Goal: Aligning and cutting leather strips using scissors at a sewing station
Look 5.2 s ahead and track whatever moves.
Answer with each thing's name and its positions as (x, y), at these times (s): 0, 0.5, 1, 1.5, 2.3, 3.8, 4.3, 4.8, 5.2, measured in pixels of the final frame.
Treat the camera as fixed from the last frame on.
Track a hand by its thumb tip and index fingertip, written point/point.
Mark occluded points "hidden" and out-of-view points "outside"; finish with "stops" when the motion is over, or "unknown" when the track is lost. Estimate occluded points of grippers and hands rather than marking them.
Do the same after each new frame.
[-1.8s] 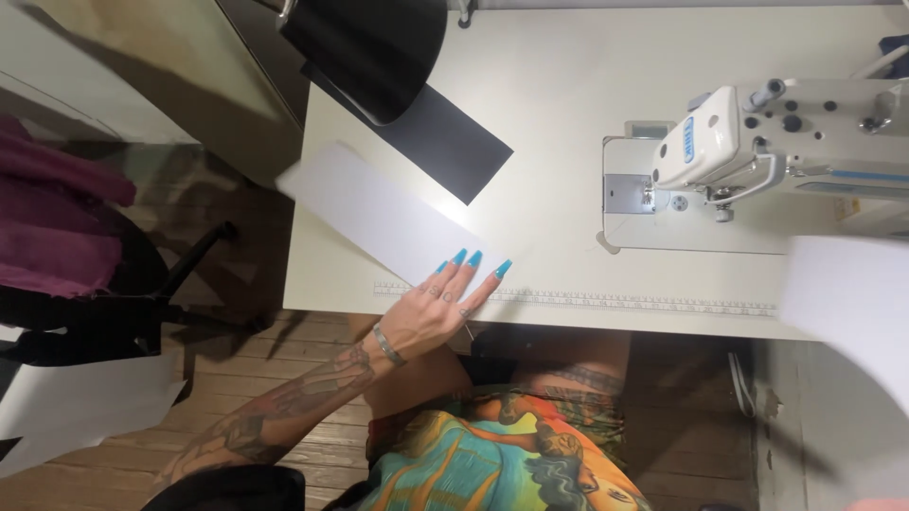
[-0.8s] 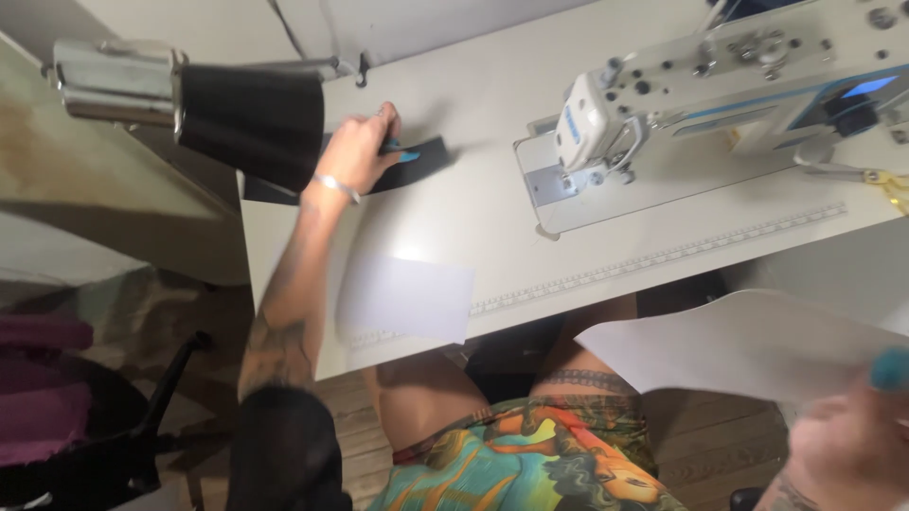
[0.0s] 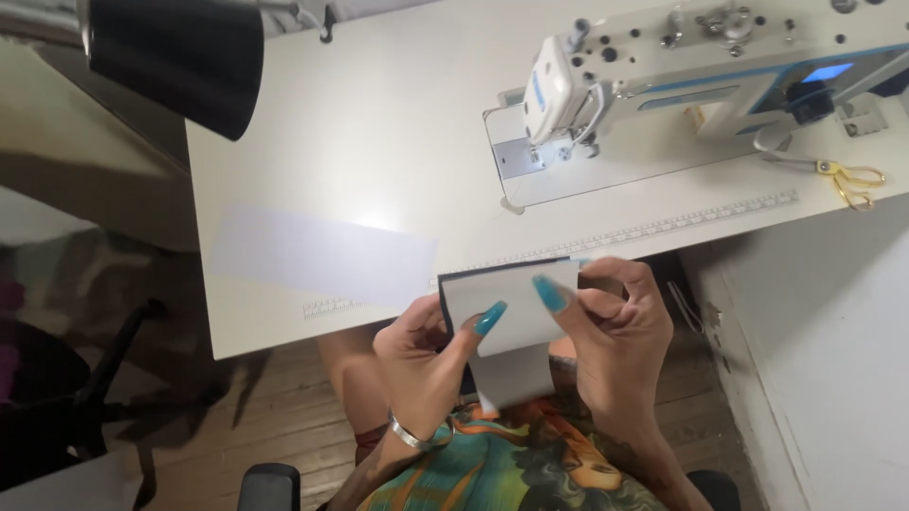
white rectangular strip: (508, 319) (481, 306) (474, 310) (484, 309) (488, 314) (486, 216) (463, 220) (459, 219) (451, 211)
black leather strip: (449, 312) (468, 274) (405, 299) (411, 297) (419, 299) (364, 210) (341, 222) (339, 221) (335, 202)
left hand: (486, 312)/(470, 304) (442, 311)/(437, 322) (438, 307)/(430, 296) (443, 305)/(440, 299) (450, 315)/(446, 306) (473, 213)/(480, 165) (354, 279)/(331, 235) (349, 286)/(330, 245) (401, 268)/(388, 220)
right hand: (551, 290)/(582, 279) (524, 302)/(531, 296) (519, 300)/(523, 304) (526, 307)/(532, 309) (536, 313)/(549, 283) (569, 183)/(578, 197) (563, 174)/(570, 196) (558, 172)/(569, 197) (553, 164)/(557, 194)

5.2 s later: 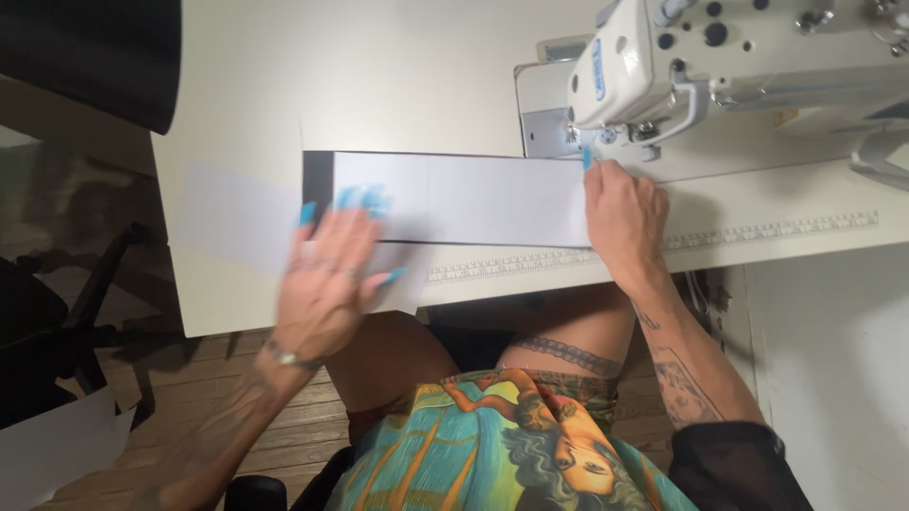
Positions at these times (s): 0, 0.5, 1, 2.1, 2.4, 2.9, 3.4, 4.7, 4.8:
white rectangular strip: (462, 200) (455, 181) (465, 169) (461, 189) (465, 190) (468, 188) (465, 196) (463, 232) (465, 246)
black leather strip: (318, 187) (314, 177) (334, 161) (327, 201) (330, 204) (334, 202) (326, 221) (326, 270) (329, 284)
left hand: (395, 277)/(383, 219) (535, 219)/(539, 162) (537, 212)/(543, 154) (538, 215)/(542, 161) (539, 214)/(542, 161) (541, 214)/(544, 160) (542, 221)/(542, 168) (541, 251)/(539, 202) (544, 255)/(542, 206)
right hand: (596, 159)/(593, 195) (624, 168)/(638, 158) (601, 230)/(590, 184) (597, 232)/(586, 191) (595, 234)/(586, 190) (597, 237)/(588, 191) (601, 237)/(587, 193) (592, 328)/(589, 266) (592, 325)/(589, 269)

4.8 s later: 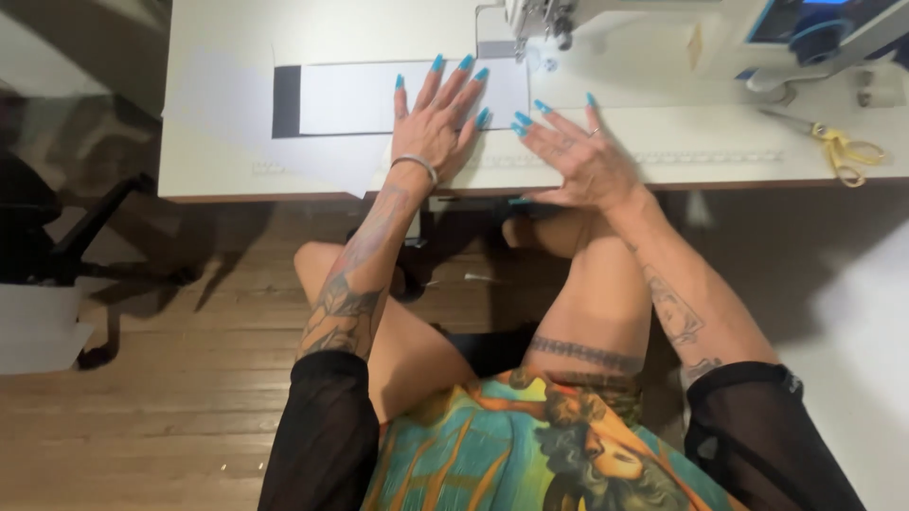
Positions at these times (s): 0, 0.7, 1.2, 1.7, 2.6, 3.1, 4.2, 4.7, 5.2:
white rectangular strip: (412, 97) (411, 89) (411, 75) (407, 50) (387, 12) outside (433, 81) (396, 67) (437, 158)
black leather strip: (286, 101) (287, 94) (288, 78) (290, 52) (293, 13) outside (320, 157) (416, 109) (477, 203)
left hand: (481, 111)/(483, 69) (479, 109)/(480, 67) (478, 93)/(480, 54) (481, 67)/(482, 28) (479, 22)/outside (475, 6)/outside (482, 4)/outside (396, 51)/(369, 49) (414, 129)/(391, 140)
right hand: (524, 196)/(520, 130) (524, 197)/(520, 127) (526, 181)/(521, 107) (527, 149)/(524, 88) (530, 162)/(524, 113) (532, 159)/(529, 95) (589, 136)/(589, 96) unknown

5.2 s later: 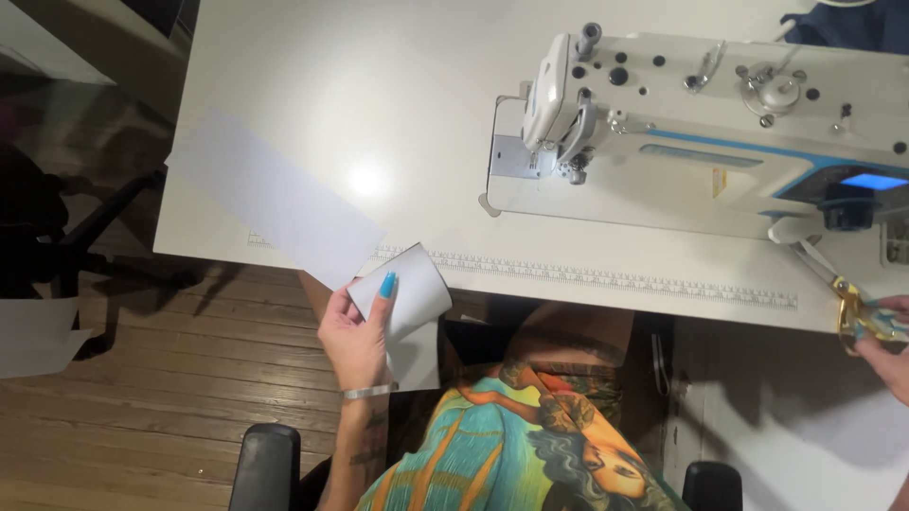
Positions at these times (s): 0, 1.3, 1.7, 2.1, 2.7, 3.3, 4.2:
white rectangular strip: (412, 301) (414, 296) (418, 305) (416, 307) (452, 339) (429, 390) (454, 388)
black leather strip: (445, 355) hidden (413, 365) (410, 362) hidden hidden hidden
gold-handled scissors: hidden hidden (485, 301) (466, 291) (492, 252) (556, 371) (504, 352)
left hand: (390, 278)/(370, 273) (396, 303)/(374, 294) (399, 303)/(380, 292) (400, 305)/(385, 295) (429, 339)/(414, 307) (418, 364)/(400, 257) (449, 363)/(427, 247)

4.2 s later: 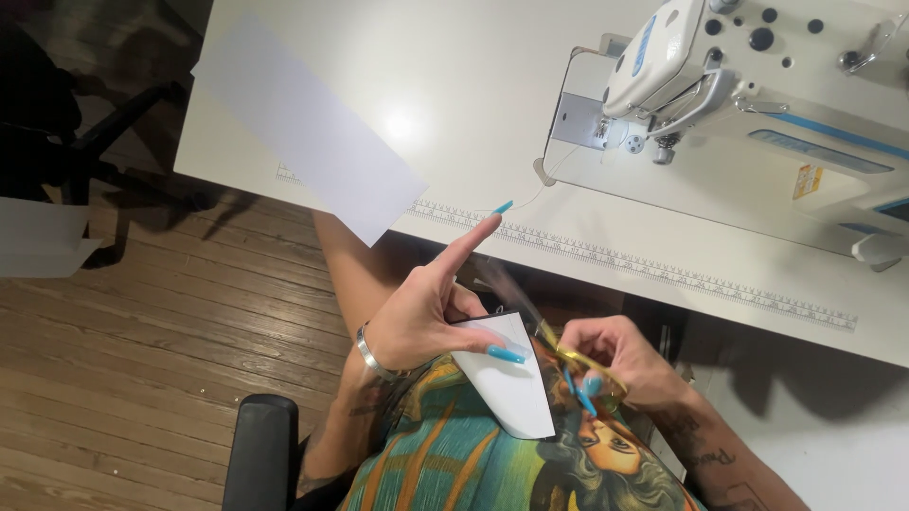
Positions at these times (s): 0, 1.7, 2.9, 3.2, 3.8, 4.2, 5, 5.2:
white rectangular strip: (310, 131) (437, 401) (560, 333) (525, 351) (519, 351) (459, 198) (412, 121) (373, 129)
white rectangular strip: (506, 378) (131, 129) (354, 168) (356, 157) (346, 161) (173, 154) (204, 149) (204, 149)
black leather strip: hidden outside (451, 145) (258, 139) stops
gold-handled scissors: (551, 341) (777, 259) stops
left hand: (503, 349)/(493, 218) outside (476, 194)/(441, 154) (462, 182)/(450, 155) (407, 182)/(423, 170) (110, 225)/(35, 218) (408, 223)/(393, 193) (437, 235)/(422, 205)
right hand: (589, 381)/(573, 373) (536, 361)/(512, 356) (636, 317)/(651, 298) (621, 343)/(605, 349) (570, 335)/(571, 346) (525, 158)/(531, 140) (488, 133)/(499, 130) (448, 154)/(461, 156)

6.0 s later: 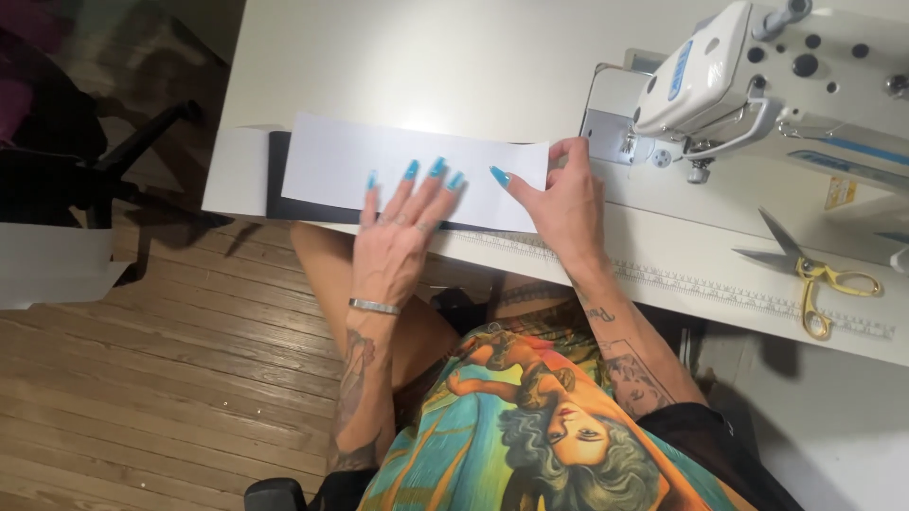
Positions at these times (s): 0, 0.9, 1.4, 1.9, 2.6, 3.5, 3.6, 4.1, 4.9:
white rectangular strip: (416, 173) (417, 175) (408, 189) (415, 185) (417, 183) (415, 183) (416, 181) (421, 178) (419, 223)
white rectangular strip: (237, 172) (237, 172) (237, 172) (237, 172) (237, 172) (237, 172) (237, 172) (237, 165) (232, 201)
black leather strip: (320, 212) (320, 212) (320, 212) (320, 212) (320, 212) (320, 212) (320, 212) (303, 156) (311, 209)
left hand: (426, 210)/(456, 180) (474, 219)/(516, 195) (469, 226)/(527, 197) (465, 230)/(530, 202) (466, 230)/(534, 204) (499, 249)/(528, 202) (512, 243)/(523, 192) (523, 215)/(543, 172) (506, 249)/(538, 212)
right hand: (509, 178)/(549, 154) (517, 264)/(535, 230) (522, 264)/(538, 223) (523, 265)/(538, 229) (521, 267)/(537, 224) (525, 279)/(523, 230) (526, 280)/(525, 230) (528, 283)/(531, 233) (521, 139)/(530, 90)

